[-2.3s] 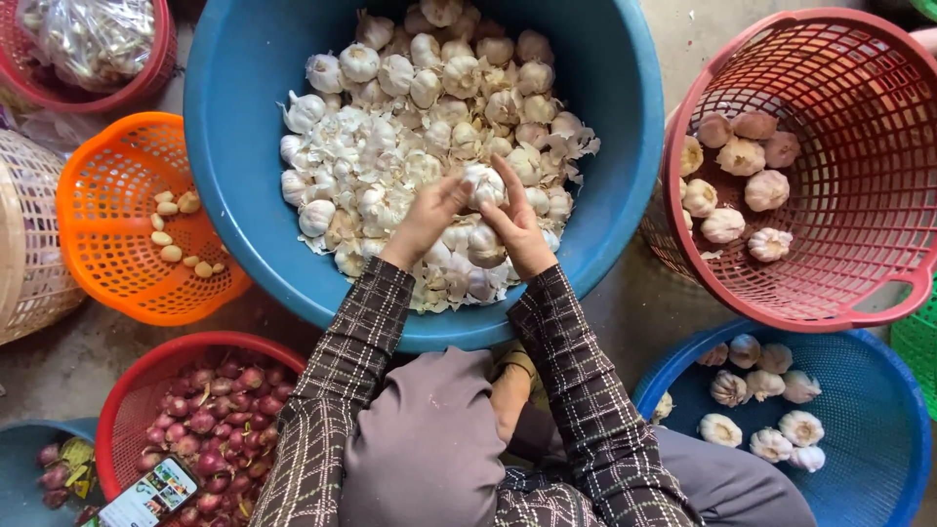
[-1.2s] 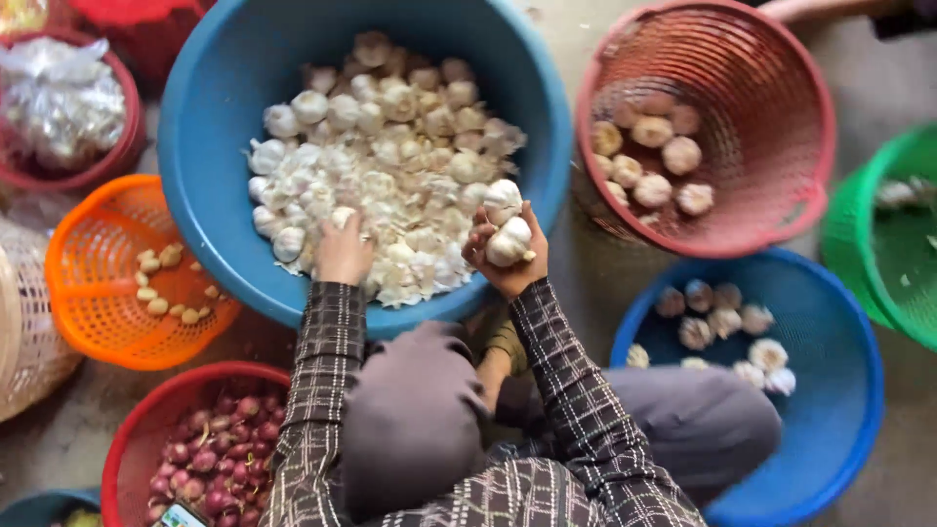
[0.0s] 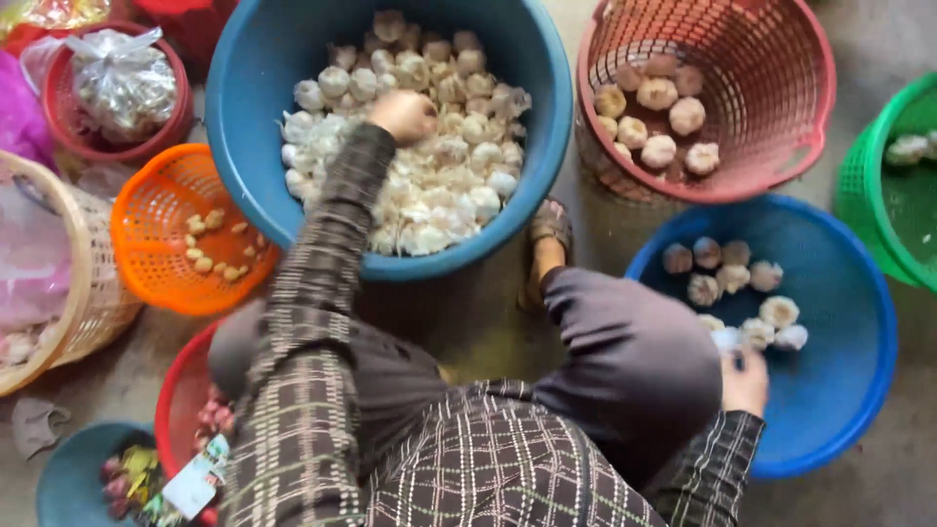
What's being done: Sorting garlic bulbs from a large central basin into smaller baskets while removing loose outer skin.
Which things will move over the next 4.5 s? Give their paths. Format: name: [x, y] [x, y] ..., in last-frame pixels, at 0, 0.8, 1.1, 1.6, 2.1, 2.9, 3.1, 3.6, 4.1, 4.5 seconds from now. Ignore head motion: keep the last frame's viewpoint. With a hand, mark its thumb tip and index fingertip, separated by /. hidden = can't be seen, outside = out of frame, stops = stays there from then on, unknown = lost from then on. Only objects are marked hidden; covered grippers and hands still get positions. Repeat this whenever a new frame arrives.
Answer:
white garlic bulb: hidden [447, 157] [434, 135] [431, 150] [424, 149] [421, 161] [415, 161] [427, 157] [433, 150] [445, 156]
left hand: [433, 127]/[431, 124] [453, 166]/[440, 121] [425, 142]/[401, 102] [426, 154]/[421, 134] [411, 146]/[412, 127] [407, 135]/[429, 134] [400, 139]/[430, 137] [450, 167]/[421, 124] [421, 154]/[425, 133] [424, 149]/[422, 130]
right hand: [731, 347]/[744, 339] [442, 149]/[445, 125] [450, 133]/[444, 137] [438, 154]/[437, 149] [426, 156]/[430, 170] [423, 163]/[431, 188] [428, 163]/[433, 180] [439, 138]/[433, 146] stops

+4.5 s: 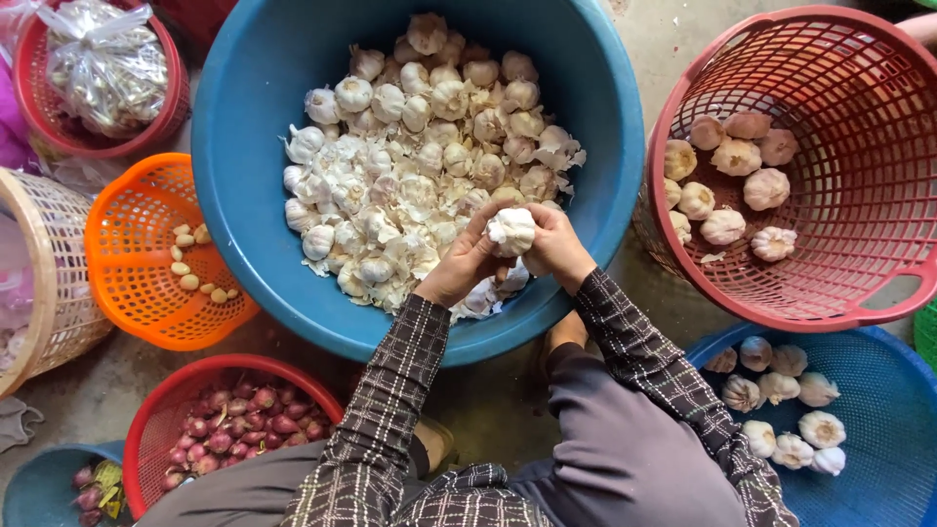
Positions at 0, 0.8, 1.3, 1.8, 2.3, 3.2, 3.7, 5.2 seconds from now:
white garlic bulb: [511, 230] [526, 188] [542, 195] [492, 219] [491, 222] [493, 228] [492, 226] hidden
off-white garlic bulb: [535, 248] [542, 233] [508, 237] [515, 260] [518, 263] [525, 264] [523, 268] hidden
left hand: [486, 221]/[487, 190] [508, 229]/[512, 212] [521, 248]/[518, 217] [492, 239]/[472, 176] [502, 236]/[494, 202] [520, 251]/[492, 194] [506, 226]/[496, 204] [430, 201]/[454, 199]
right hand: [510, 205]/[499, 211] [556, 176]/[526, 177] [575, 191]/[550, 167] [506, 220]/[491, 232] [504, 209]/[505, 246] [506, 216]/[498, 226] [495, 224]/[494, 217] [453, 257]/[447, 205]

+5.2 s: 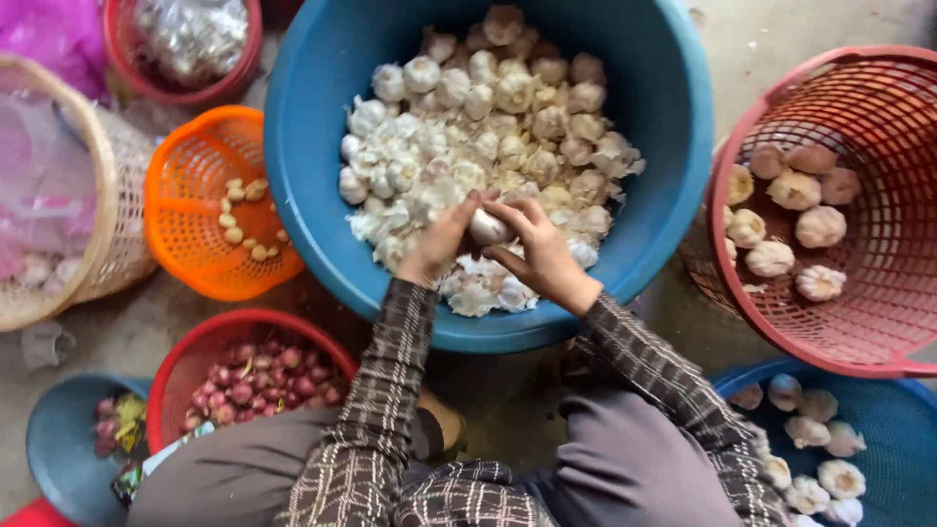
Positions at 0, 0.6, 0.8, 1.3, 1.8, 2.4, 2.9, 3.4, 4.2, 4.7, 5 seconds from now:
white garlic bulb: [490, 225] [512, 222] [509, 219] [515, 202] [591, 257] [668, 325] [751, 396] stops
white garlic bulb: [422, 73] [422, 73] [422, 73] [422, 73] [422, 73] [487, 125] [546, 171] [525, 204] [541, 204] [546, 198] [541, 195]
off-white garlic bulb: hidden hidden hidden hidden hidden hidden [514, 187] [538, 241] [550, 253] [556, 250] [555, 240]
left hand: [473, 192]/[495, 194] [515, 229]/[517, 201] [493, 211]/[510, 197] [511, 230]/[496, 188] [449, 187]/[446, 163] [444, 129]/[427, 93] [536, 199]/[523, 156] [495, 175]/[538, 183] [516, 186]/[552, 181] [521, 192]/[523, 182] [552, 232]/[518, 218]
right hand: [490, 249]/[492, 198] [536, 199]/[523, 227] [537, 203]/[523, 222] [539, 205]/[524, 209] [616, 249]/[589, 235] [662, 329]/[647, 304] [546, 177]/[538, 163] [545, 208]/[533, 206] [551, 199]/[527, 221] [557, 198]/[539, 200] [575, 187]/[543, 174]

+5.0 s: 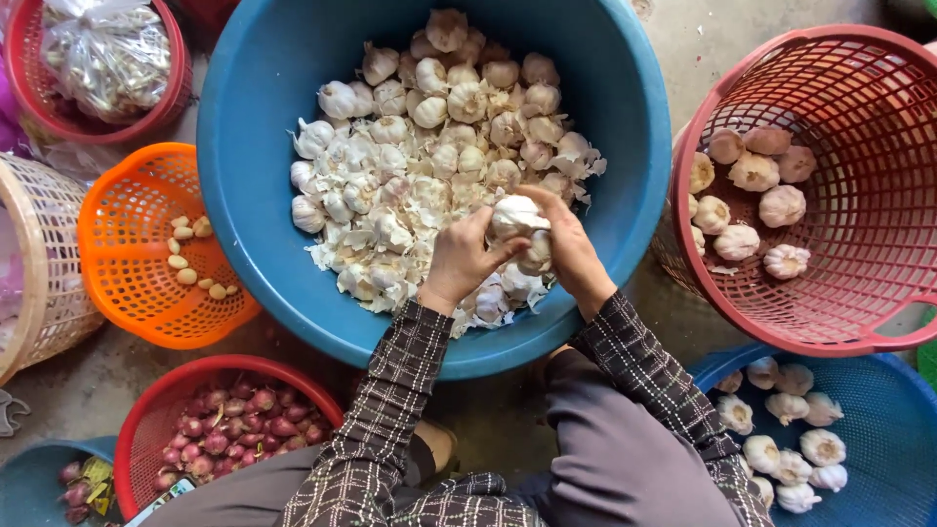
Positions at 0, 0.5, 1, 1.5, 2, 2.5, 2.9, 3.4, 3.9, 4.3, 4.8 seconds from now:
white garlic bulb: [515, 218] [525, 227] [521, 233] [524, 236] [545, 241] [677, 356] [780, 447] stops
off-white garlic bulb: [534, 253] [540, 270] [539, 272] [542, 276] [561, 287] hidden hidden hidden hidden hidden hidden
white garlic bulb: [429, 113] [429, 113] [429, 113] [429, 113] [429, 113] [481, 169] [518, 209] [535, 232] [532, 235] [532, 251] hidden
left hand: [531, 244]/[495, 231] [523, 245]/[511, 260] [510, 248]/[523, 254] [512, 251]/[519, 260] [508, 238]/[510, 245] [425, 133]/[416, 93] [507, 209]/[513, 176] [536, 246]/[528, 186] [518, 230]/[531, 210] [450, 178]/[448, 139] [508, 244]/[516, 207]
right hand: [551, 198]/[517, 184] [547, 200]/[504, 199] [528, 214]/[499, 205] [532, 210]/[495, 215] [570, 231]/[550, 225] [712, 391]/[714, 355] [537, 190]/[517, 185] [534, 194]/[521, 197] [533, 191]/[526, 184] [525, 211]/[512, 200] [512, 215]/[504, 237]

